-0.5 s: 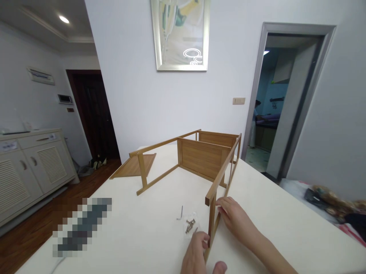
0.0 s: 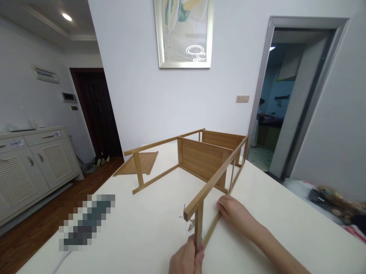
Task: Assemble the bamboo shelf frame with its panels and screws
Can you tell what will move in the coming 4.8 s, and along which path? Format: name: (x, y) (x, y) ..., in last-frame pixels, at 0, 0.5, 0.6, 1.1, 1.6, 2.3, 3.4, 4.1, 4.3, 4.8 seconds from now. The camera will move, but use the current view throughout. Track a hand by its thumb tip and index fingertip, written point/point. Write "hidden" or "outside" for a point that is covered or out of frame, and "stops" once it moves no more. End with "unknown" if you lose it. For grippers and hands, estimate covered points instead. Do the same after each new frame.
bamboo shelf frame with panels: (201, 161) (205, 166) (206, 166) (207, 169) (207, 174) (205, 175) (212, 177) (209, 173) stops
left hand: (200, 249)/(204, 240) (168, 244)/(172, 243) (166, 241)/(170, 240) (152, 224)/(154, 226) (147, 232)/(148, 233) (145, 229)/(146, 227) (164, 228)/(165, 220) (181, 208)/(189, 205) (183, 210)/(192, 213) (185, 208)/(189, 214)
right hand: (220, 204)/(218, 212) (212, 214)/(210, 222) (211, 214)/(209, 222) (203, 217)/(200, 224) (202, 226)/(199, 233) (199, 228)/(196, 234) (198, 231)/(193, 235) (201, 228)/(195, 230) stops

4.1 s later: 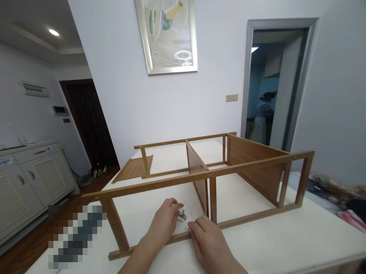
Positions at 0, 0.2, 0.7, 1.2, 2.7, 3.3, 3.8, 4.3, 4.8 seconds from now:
small metal screw: hidden hidden hidden (189, 222) (206, 212) (202, 214) (199, 218) (200, 218) (202, 215)
left hand: (175, 210)/(183, 206) (177, 212)/(186, 214) (179, 210)/(184, 215) (193, 213)/(191, 217) (196, 176)/(205, 167) (197, 177)/(203, 171) (193, 182)/(198, 174) (194, 181)/(202, 172) (195, 181)/(202, 174)
right hand: (194, 228)/(189, 231) (195, 228)/(189, 231) (194, 227)/(188, 231) (196, 225)/(189, 223) (212, 217)/(207, 214) (208, 221)/(205, 216) (206, 224)/(201, 220) (206, 224)/(201, 219) (210, 223)/(205, 219)

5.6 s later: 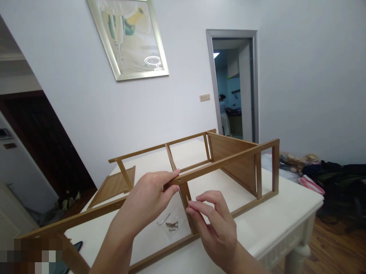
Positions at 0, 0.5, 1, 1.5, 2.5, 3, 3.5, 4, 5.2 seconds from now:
small metal screw: (188, 203) (179, 185) (179, 182) (178, 182) (178, 182) (180, 181) stops
left hand: (175, 184)/(182, 171) (177, 184)/(183, 174) (177, 183)/(183, 181) (178, 182)/(183, 180) (177, 181)/(184, 178) (176, 182)/(184, 175) (177, 182)/(185, 179) (177, 181)/(184, 181) (177, 181)/(184, 182)
right hand: (196, 207)/(190, 204) (187, 187)/(182, 183) (186, 185)/(180, 182) (184, 186)/(178, 183) (184, 187)/(178, 183) (182, 183)/(181, 189) (181, 186)/(189, 198) (184, 187)/(179, 181) (182, 184)/(180, 185)

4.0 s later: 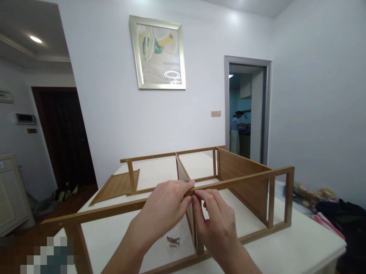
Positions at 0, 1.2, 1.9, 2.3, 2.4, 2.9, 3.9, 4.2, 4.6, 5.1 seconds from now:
right hand: (197, 200)/(194, 194) (196, 197)/(194, 198) (196, 193)/(195, 202) (192, 192)/(197, 199) (192, 194)/(196, 197) (193, 193)/(195, 201) (194, 194)/(194, 198) (195, 195)/(194, 196) (196, 195)/(195, 198) (196, 194)/(195, 202)

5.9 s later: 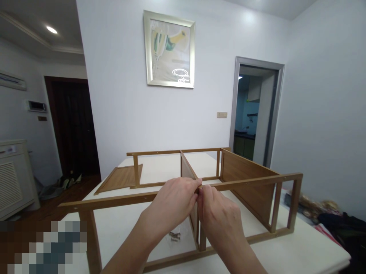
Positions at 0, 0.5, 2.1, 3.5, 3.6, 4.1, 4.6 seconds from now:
left hand: (196, 189)/(203, 192) (199, 191)/(204, 190) (198, 194)/(203, 188) (170, 241)/(175, 241) (170, 240)/(176, 240) (172, 238)/(178, 235) (175, 232)/(178, 237)
right hand: (205, 192)/(202, 199) (203, 193)/(202, 194) (212, 219)/(211, 215) (212, 254)/(204, 248) (210, 253)/(203, 247) (213, 249)/(206, 252) (215, 250)/(208, 249)

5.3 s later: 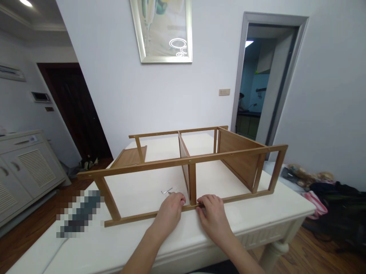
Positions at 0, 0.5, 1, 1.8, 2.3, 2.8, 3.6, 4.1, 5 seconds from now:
small metal screw: (183, 202) hidden hidden (191, 212) (190, 212) (191, 211) (191, 211) (191, 209) (193, 212)
left hand: (181, 200)/(185, 205) (184, 205)/(190, 209) (182, 203)/(186, 208) (189, 217)/(194, 218) (189, 213)/(193, 215) (190, 212)/(194, 213) (189, 210)/(190, 209) (189, 210)/(191, 201) (188, 212)/(193, 210)

